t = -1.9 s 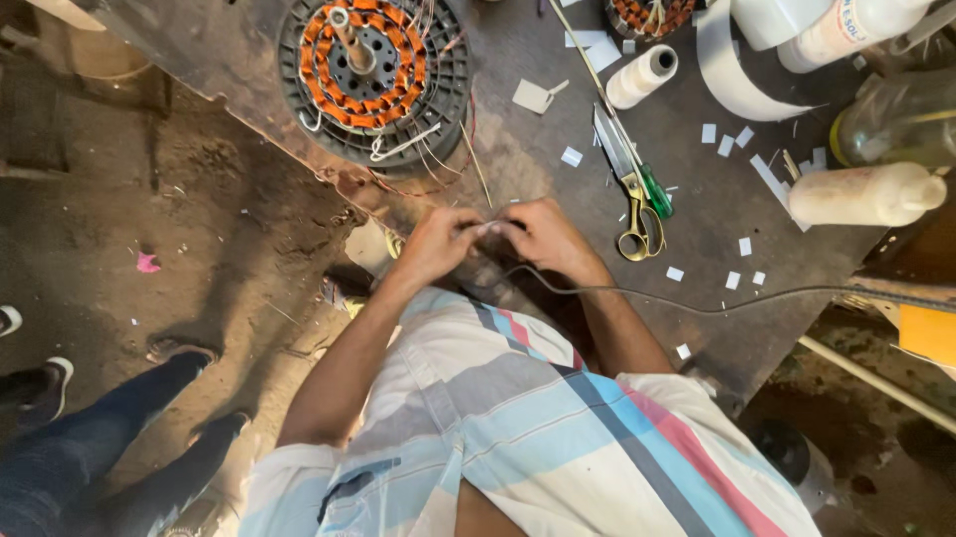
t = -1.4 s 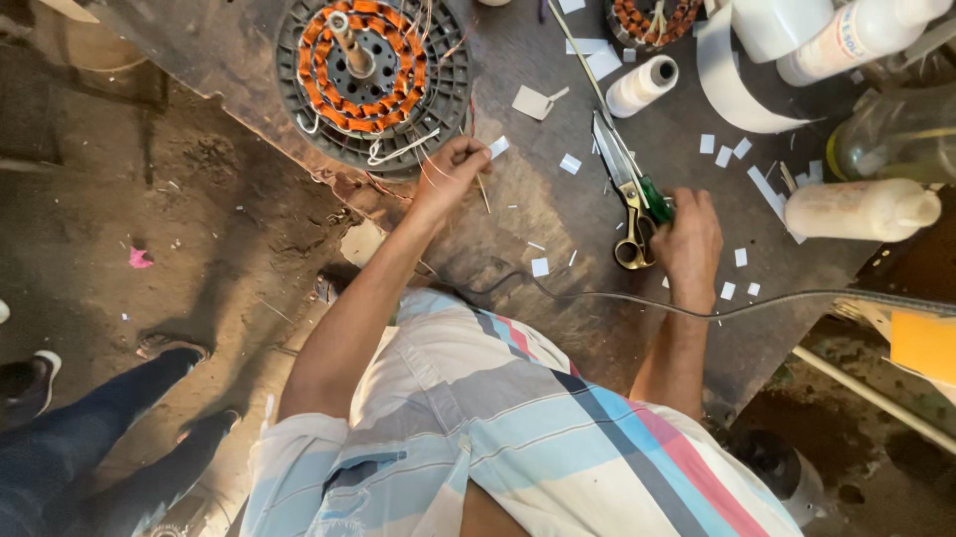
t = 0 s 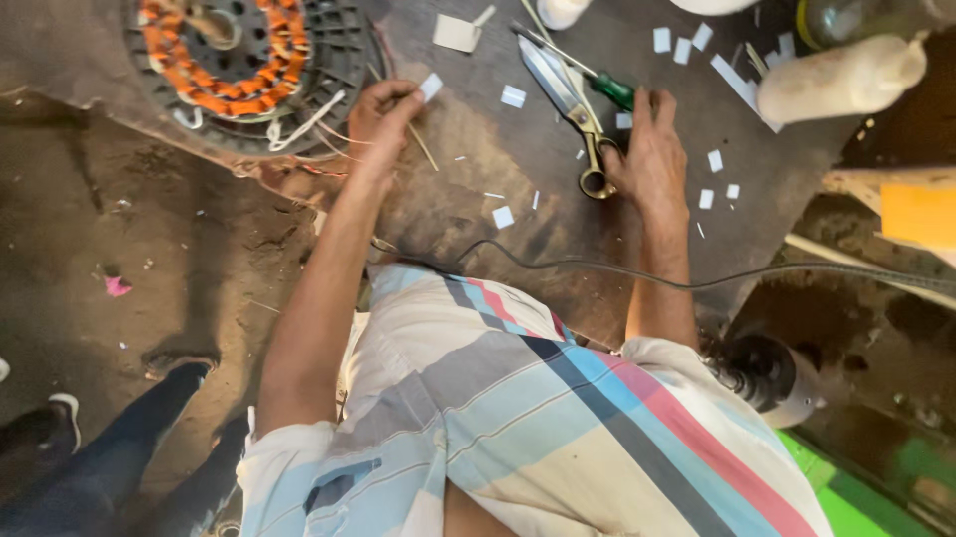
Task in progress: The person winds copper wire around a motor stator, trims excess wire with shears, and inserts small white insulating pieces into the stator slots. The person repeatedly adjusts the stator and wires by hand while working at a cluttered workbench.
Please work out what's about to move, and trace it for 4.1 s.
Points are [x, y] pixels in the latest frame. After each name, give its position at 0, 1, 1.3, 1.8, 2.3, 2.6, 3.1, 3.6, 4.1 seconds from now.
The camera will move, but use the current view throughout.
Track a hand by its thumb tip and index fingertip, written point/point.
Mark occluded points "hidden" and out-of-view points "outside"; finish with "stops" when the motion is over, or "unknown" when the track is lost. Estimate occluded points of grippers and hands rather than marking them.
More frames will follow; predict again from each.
brass-handled shears: [580, 116] [563, 164] [489, 166] stops
white insulating paper strip: [427, 91] [434, 103] [429, 128] [415, 134] [422, 146] [414, 149] [407, 152] [409, 148] hidden
left hand: [419, 94]/[420, 90] [429, 99]/[436, 101] [436, 114]/[441, 123] [427, 119]/[432, 110] [434, 120]/[435, 113] [432, 124]/[428, 117] [424, 118]/[423, 104] [427, 120]/[424, 109] [432, 120]/[429, 111]
right hand: [606, 150]/[642, 90] [581, 198]/[578, 192] [498, 211]/[511, 212] [503, 218]/[517, 219] [497, 215]/[508, 215] [497, 218]/[514, 222] [496, 215]/[508, 210] [495, 217]/[512, 217] [499, 212]/[516, 219]

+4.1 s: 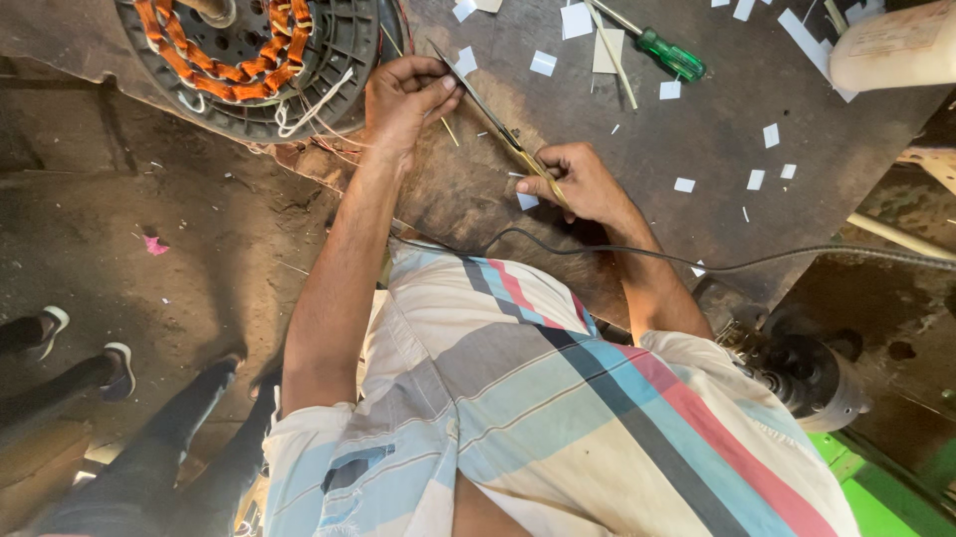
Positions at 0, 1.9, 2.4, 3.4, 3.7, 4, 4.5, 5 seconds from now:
copper-wound stator on black round base: [232, 21] [232, 21] [232, 21] [355, 97] [330, 110] [332, 100] [326, 99] [334, 97]
brass-handled shears: [511, 140] [607, 82] [592, 131] stops
small white insulating piece: hidden hidden hidden hidden [526, 9] [429, 45] hidden hidden
left hand: [450, 82]/[447, 71] outside [368, 153]/[368, 132] [255, 126]/[262, 81] [398, 195]/[327, 130] [456, 185]/[411, 114] [426, 175]/[407, 125] [420, 172]/[415, 122]
right hand: [521, 186]/[540, 192] [598, 148]/[617, 131] [479, 86]/[468, 49] [507, 50]/[490, 22] [532, 18]/outside [446, 54]/[441, 34] [409, 78]/[399, 65] [419, 69]/[387, 68]

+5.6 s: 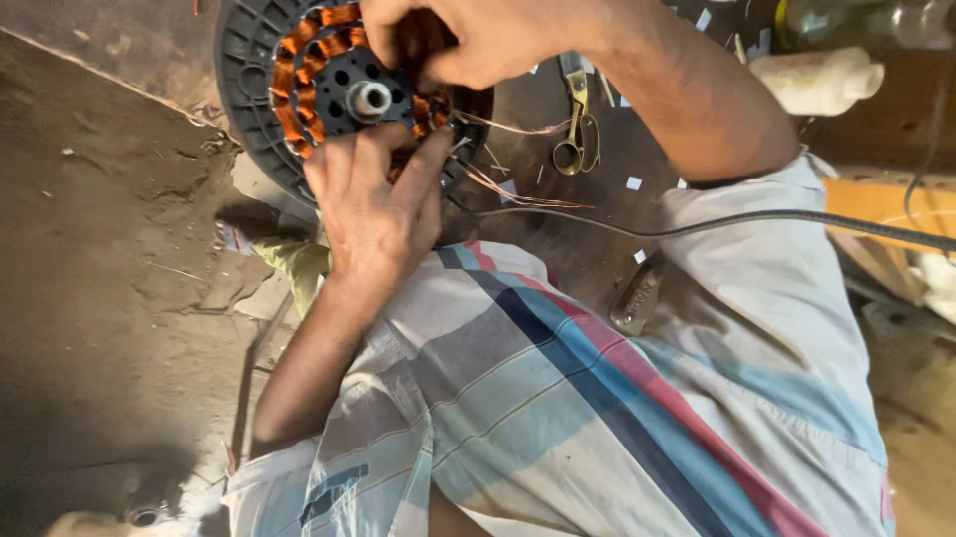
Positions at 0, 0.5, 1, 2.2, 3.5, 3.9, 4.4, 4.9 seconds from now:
copper-wound stator on black round base: [356, 87] [369, 93] [359, 88] [313, 68] [362, 72] [360, 75] [358, 74] [359, 82]
small white insulating piece: hidden hidden hidden hidden hidden hidden [498, 60] [469, 116]
left hand: [424, 169]/[442, 135] [420, 182]/[427, 152] [414, 183]/[427, 154] [391, 173]/[407, 137] [421, 167]/[417, 125] [411, 165]/[419, 136] [409, 169]/[445, 123] [422, 173]/[448, 144]
right hand: [441, 76]/[421, 64] [461, 62]/[474, 45] [524, 7]/outside [410, 107]/[371, 65] [479, 64]/[477, 43] [478, 73]/[479, 41] [498, 66]/[495, 47] [486, 118]/[486, 106]

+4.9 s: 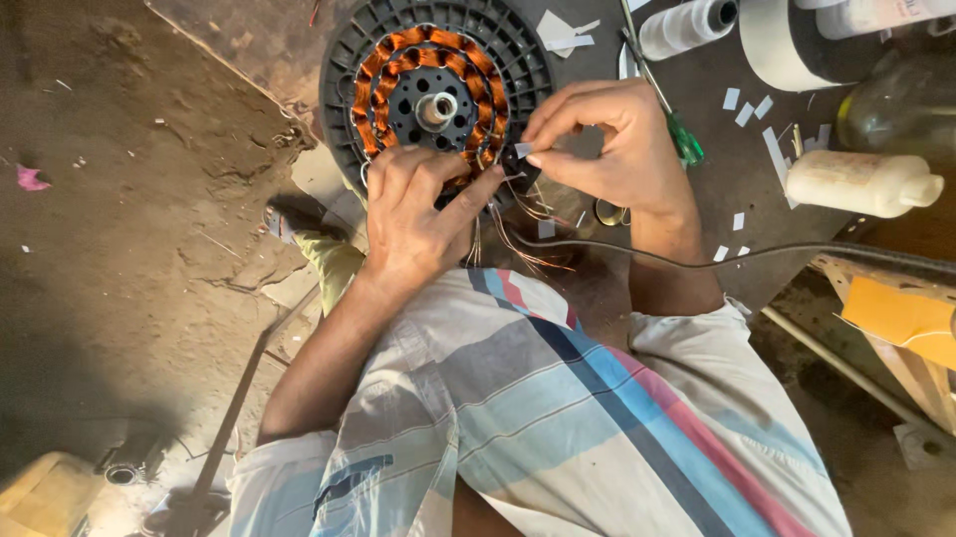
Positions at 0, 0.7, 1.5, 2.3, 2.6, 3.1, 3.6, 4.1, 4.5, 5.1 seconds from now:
small white insulating piece: hidden hidden hidden hidden hidden [587, 64] [583, 92] [577, 127] [542, 141] [508, 149]
right hand: [539, 156]/[541, 145] [503, 152]/[494, 119] [507, 145]/[490, 115] [508, 122]/[533, 70] [547, 90]/[545, 71] [595, 66]/[600, 52] [580, 77]/[585, 59] [585, 125]/[582, 110] [557, 139]/[543, 126] [521, 153]/[524, 140]

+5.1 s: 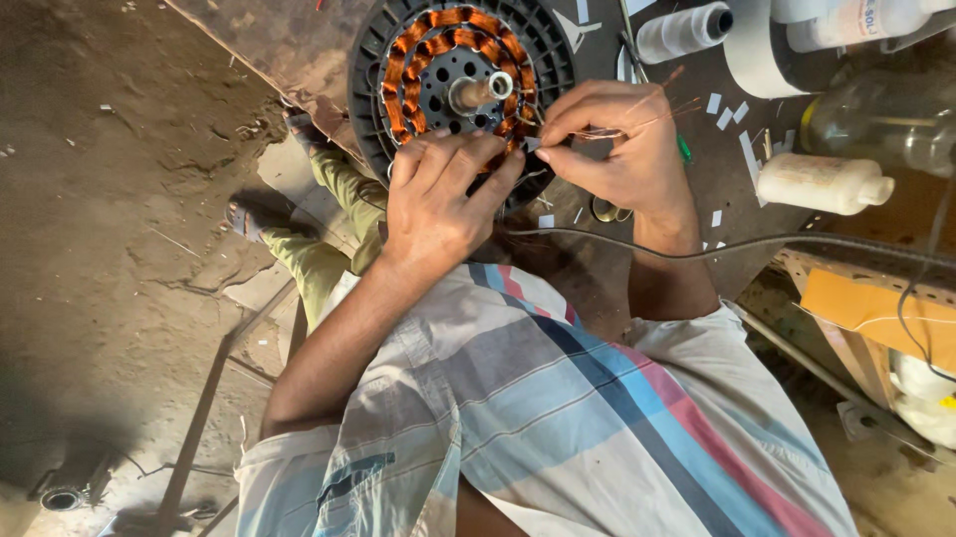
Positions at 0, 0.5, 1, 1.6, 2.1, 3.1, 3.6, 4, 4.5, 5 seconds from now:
small white insulating piece: [533, 145] hidden hidden hidden [555, 156] [623, 247] [614, 246] [607, 234] [572, 203] hidden
left hand: [495, 183]/[520, 153] [495, 189]/[512, 155] [493, 191]/[512, 160] [491, 186]/[517, 150] [491, 185]/[521, 153] [611, 253]/[623, 239] [603, 258]/[607, 245] [594, 249]/[598, 235] [544, 224]/[540, 205] [374, 235]/[362, 234]
right hand: [546, 149]/[551, 136] [530, 135]/[541, 109] [538, 140]/[538, 122] [538, 137]/[532, 123] [566, 161]/[566, 143] [613, 252]/[636, 232] [620, 254]/[624, 235] [610, 247]/[620, 227] [579, 199]/[585, 184] [531, 136]/[536, 127]

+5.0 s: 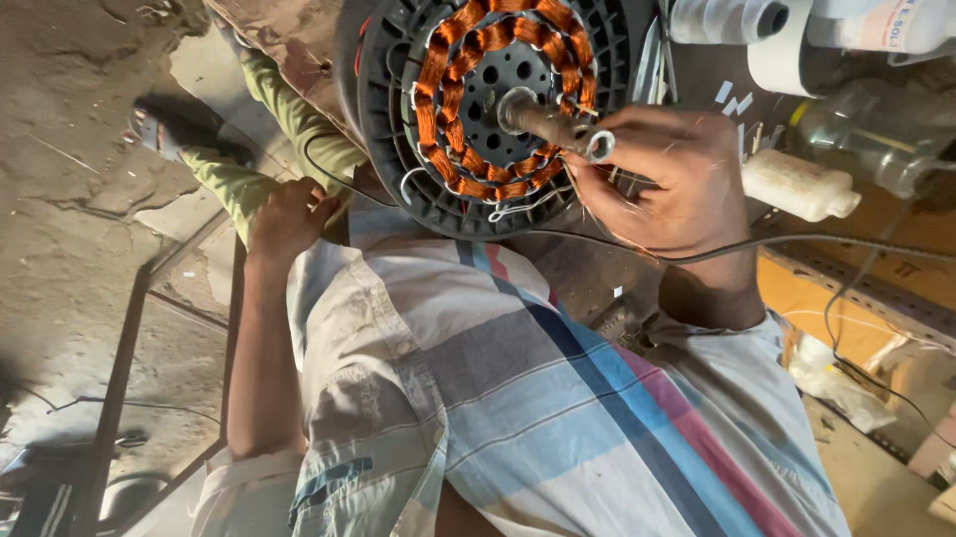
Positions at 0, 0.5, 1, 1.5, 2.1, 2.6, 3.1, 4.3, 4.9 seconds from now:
copper-wound stator on black round base: [502, 101] [502, 101] [502, 101] [502, 101] [502, 101] [502, 101] [503, 90] [545, 128] [576, 168]
left hand: [339, 196]/[323, 192] [357, 211]/[360, 207] [339, 200]/[348, 202] [322, 193]/[321, 185] [323, 203]/[325, 200] [315, 206]/[311, 198] [278, 180]/[256, 156] [464, 229]/[513, 184] [547, 254]/[590, 254]
right hand: [570, 162]/[580, 156] [603, 160]/[591, 146] [585, 166]/[588, 136] [553, 141]/[561, 128] [543, 135]/[550, 121] [538, 130]/[568, 96] [560, 144]/[580, 41] [533, 209]/[539, 201] [730, 135]/[733, 119]

